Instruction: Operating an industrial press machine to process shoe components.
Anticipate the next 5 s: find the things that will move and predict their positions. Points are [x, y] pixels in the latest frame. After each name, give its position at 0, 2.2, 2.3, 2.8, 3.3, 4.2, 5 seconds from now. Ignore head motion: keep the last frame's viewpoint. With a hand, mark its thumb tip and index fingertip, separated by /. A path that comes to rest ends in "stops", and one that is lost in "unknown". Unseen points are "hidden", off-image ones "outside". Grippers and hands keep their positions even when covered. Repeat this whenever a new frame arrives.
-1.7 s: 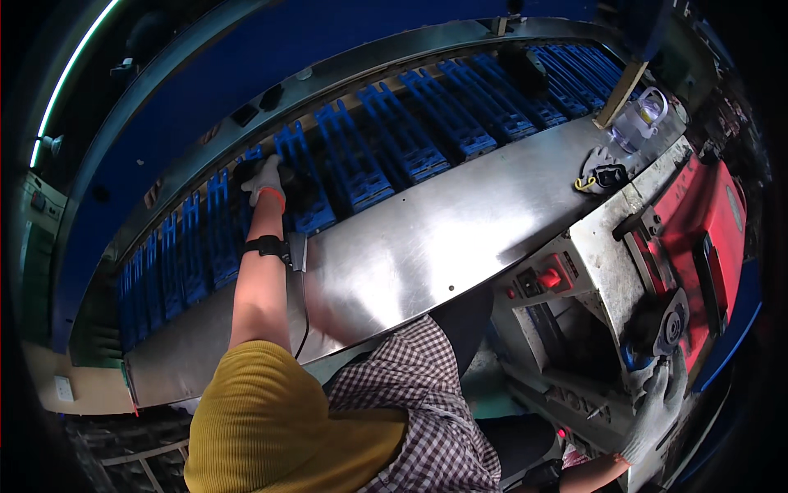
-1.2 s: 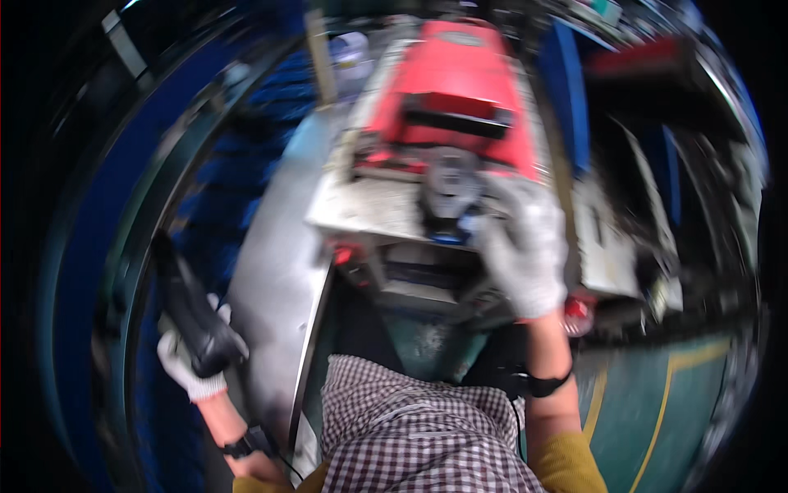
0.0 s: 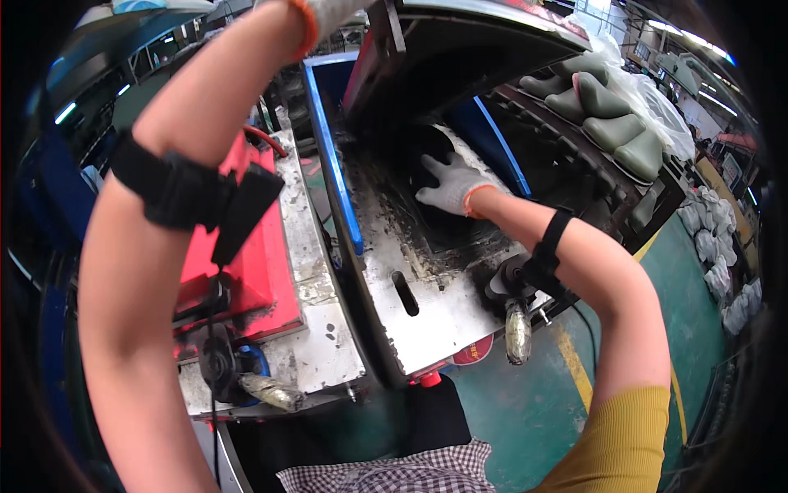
red press lid with black handle: [468, 43] [428, 149] [427, 150] stops
left hand: outside [213, 301]/[208, 292] [198, 299]/[192, 296] [237, 310]/[226, 293] [237, 297]/[219, 294] [238, 297]/[219, 295] unknown
right hand: [421, 194]/[429, 154] [452, 216]/[461, 198] [449, 210]/[459, 194] [451, 198]/[460, 191] stops

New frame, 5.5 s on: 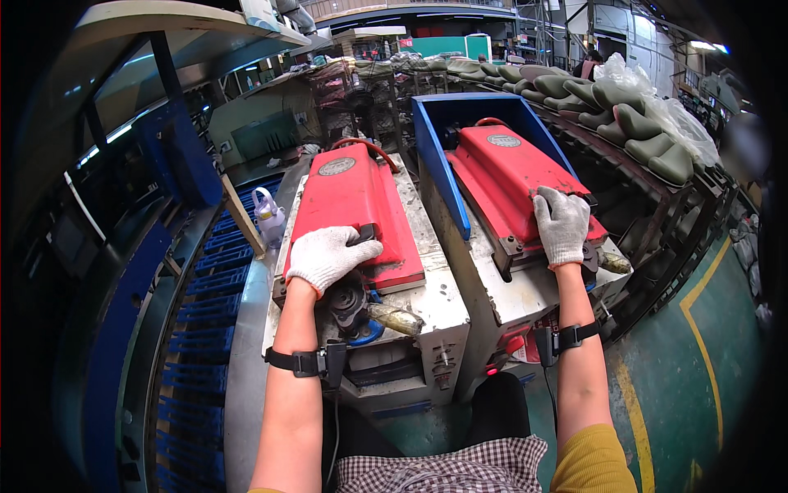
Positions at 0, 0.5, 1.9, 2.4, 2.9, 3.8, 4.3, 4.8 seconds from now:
black shoe on a last: hidden hidden hidden hidden [326, 232] [208, 305] [199, 284] [208, 285]
red press lid with black handle: [346, 208] [346, 208] [347, 207] [350, 212] [338, 113] [307, 125] stops
left hand: [379, 249]/[354, 251] [380, 249]/[354, 252] [378, 248]/[359, 255] [354, 229]/[348, 223] [318, 132]/[302, 91] [206, 305]/[211, 299] [202, 284]/[183, 277] [249, 315]/[234, 298]
right hand: [538, 198]/[543, 193] [538, 197]/[543, 193] [354, 335]/[341, 309] [341, 355]/[331, 333] [326, 254]/[337, 208] [357, 275]/[360, 238] [427, 312]/[439, 291] [426, 309]/[423, 293]

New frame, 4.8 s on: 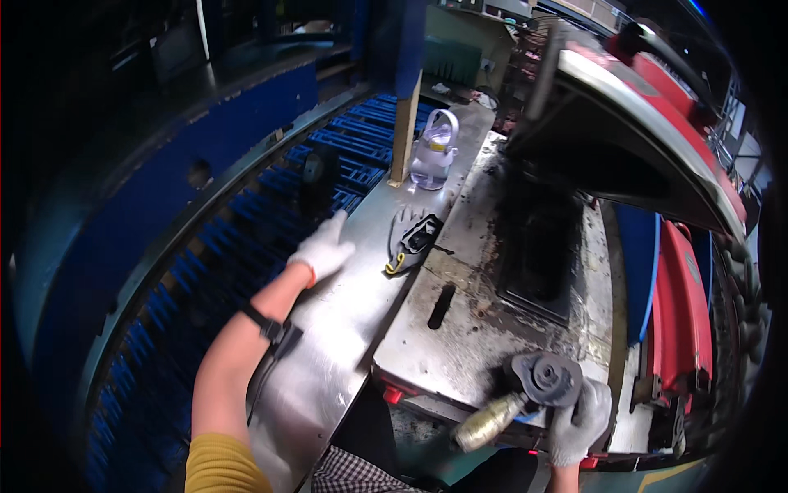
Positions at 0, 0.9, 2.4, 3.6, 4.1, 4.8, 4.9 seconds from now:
red press lid with black handle: [640, 129] [640, 129] [640, 129] [640, 129] [640, 129] [608, 123] [596, 140]
cam latch with tape-wrapped lever: [678, 419] [663, 405] [670, 411] [673, 411] [674, 415] [681, 426] [682, 428]
left hand: [349, 247]/[340, 212] [665, 411]/[690, 383] [541, 435]/[569, 416] [392, 381]/[376, 377] [407, 388]/[420, 402] [462, 404]/[466, 375] [458, 406]/[463, 375]
right hand: [567, 395]/[578, 380] [682, 419]/[680, 418] [690, 415]/[687, 413] [691, 414]/[687, 411] [698, 407]/[704, 398] [672, 77]/[661, 58] [671, 107]/[655, 84]

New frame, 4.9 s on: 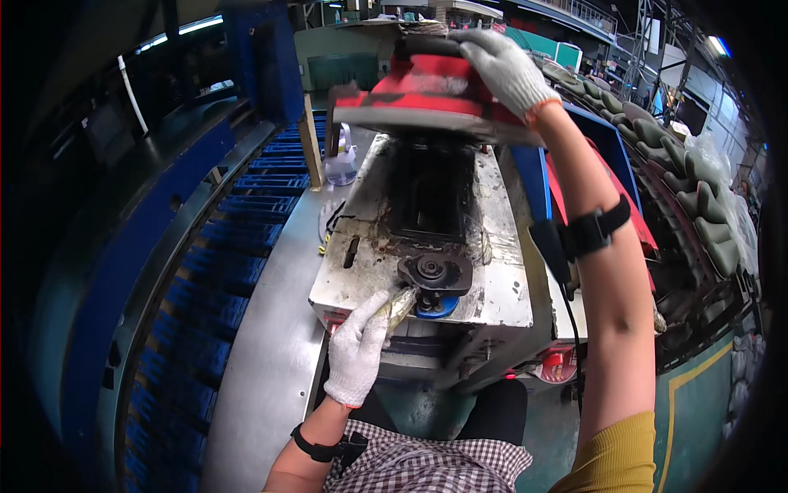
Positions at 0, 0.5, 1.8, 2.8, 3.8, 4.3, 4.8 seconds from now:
black shoe on a last: hidden hidden hidden [630, 242] [244, 241] hidden hidden
red press lid with black handle: [428, 99] [436, 168] [438, 181] stops
red press lid with black handle: [628, 216] [628, 216] [610, 203] [662, 130] [621, 133] stops
left hand: [382, 318]/[382, 297] [385, 331]/[382, 302] [631, 267]/[648, 243] [652, 176]/[649, 117] [243, 231]/[247, 234] [243, 220]/[241, 206] [233, 256]/[231, 232]
right hand: [463, 47]/[454, 37] [450, 204]/[432, 184] [631, 337]/[638, 319] [648, 229]/[627, 233] [638, 358]/[641, 345] [575, 391]/[580, 391] [545, 363]/[552, 371]

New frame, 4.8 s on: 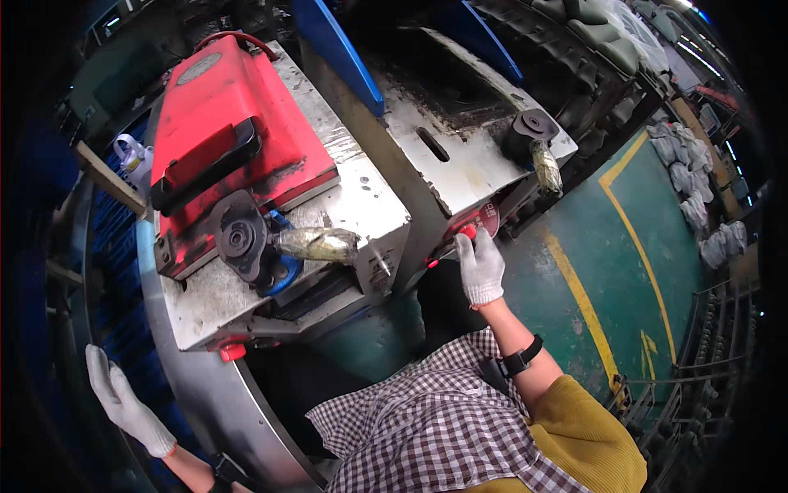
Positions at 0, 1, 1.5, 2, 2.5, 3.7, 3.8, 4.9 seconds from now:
red press lid with black handle: outside outside outside outside [481, 27] outside stops
left hand: [110, 365]/[94, 344] [101, 275]/[91, 234] unknown
right hand: [457, 236]/[471, 240] [544, 199]/[540, 192] [531, 170]/[537, 157] [522, 175]/[527, 158] [523, 174]/[529, 157] [536, 171]/[540, 157] [540, 172]/[544, 159] [500, 198]/[486, 223]

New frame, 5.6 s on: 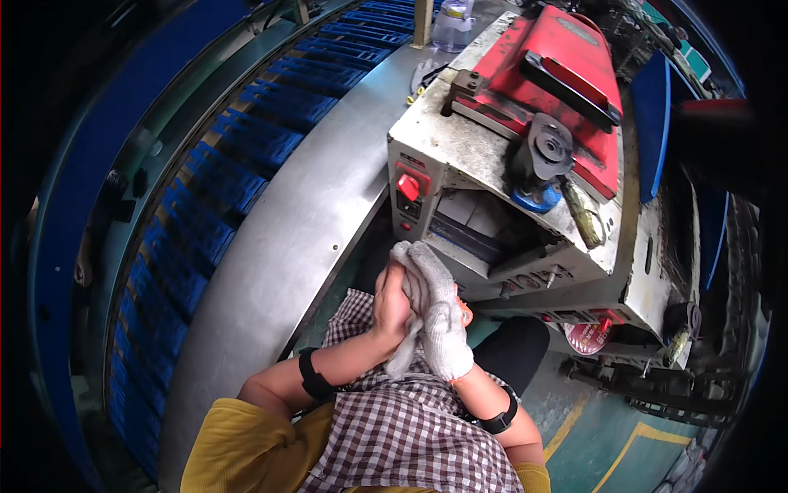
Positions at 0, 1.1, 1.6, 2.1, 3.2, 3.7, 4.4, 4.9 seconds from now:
white knit glove with orange cuff: [409, 308] [233, 335] [240, 360] [237, 359] [320, 253] [312, 270] [292, 240] [292, 240]
white knit glove with orange cuff: hidden hidden hidden hidden [361, 266] [382, 248] [311, 236] [311, 236]
left hand: [391, 252]/[424, 254] [256, 308]/[250, 300] [270, 319]/[270, 317] [266, 326]/[264, 314] [271, 171]/[293, 182] [287, 168]/[305, 181] [244, 207]/[232, 186] [424, 95]/[419, 79]
right hand: [437, 295]/[417, 251] [324, 210]/[320, 200] unknown

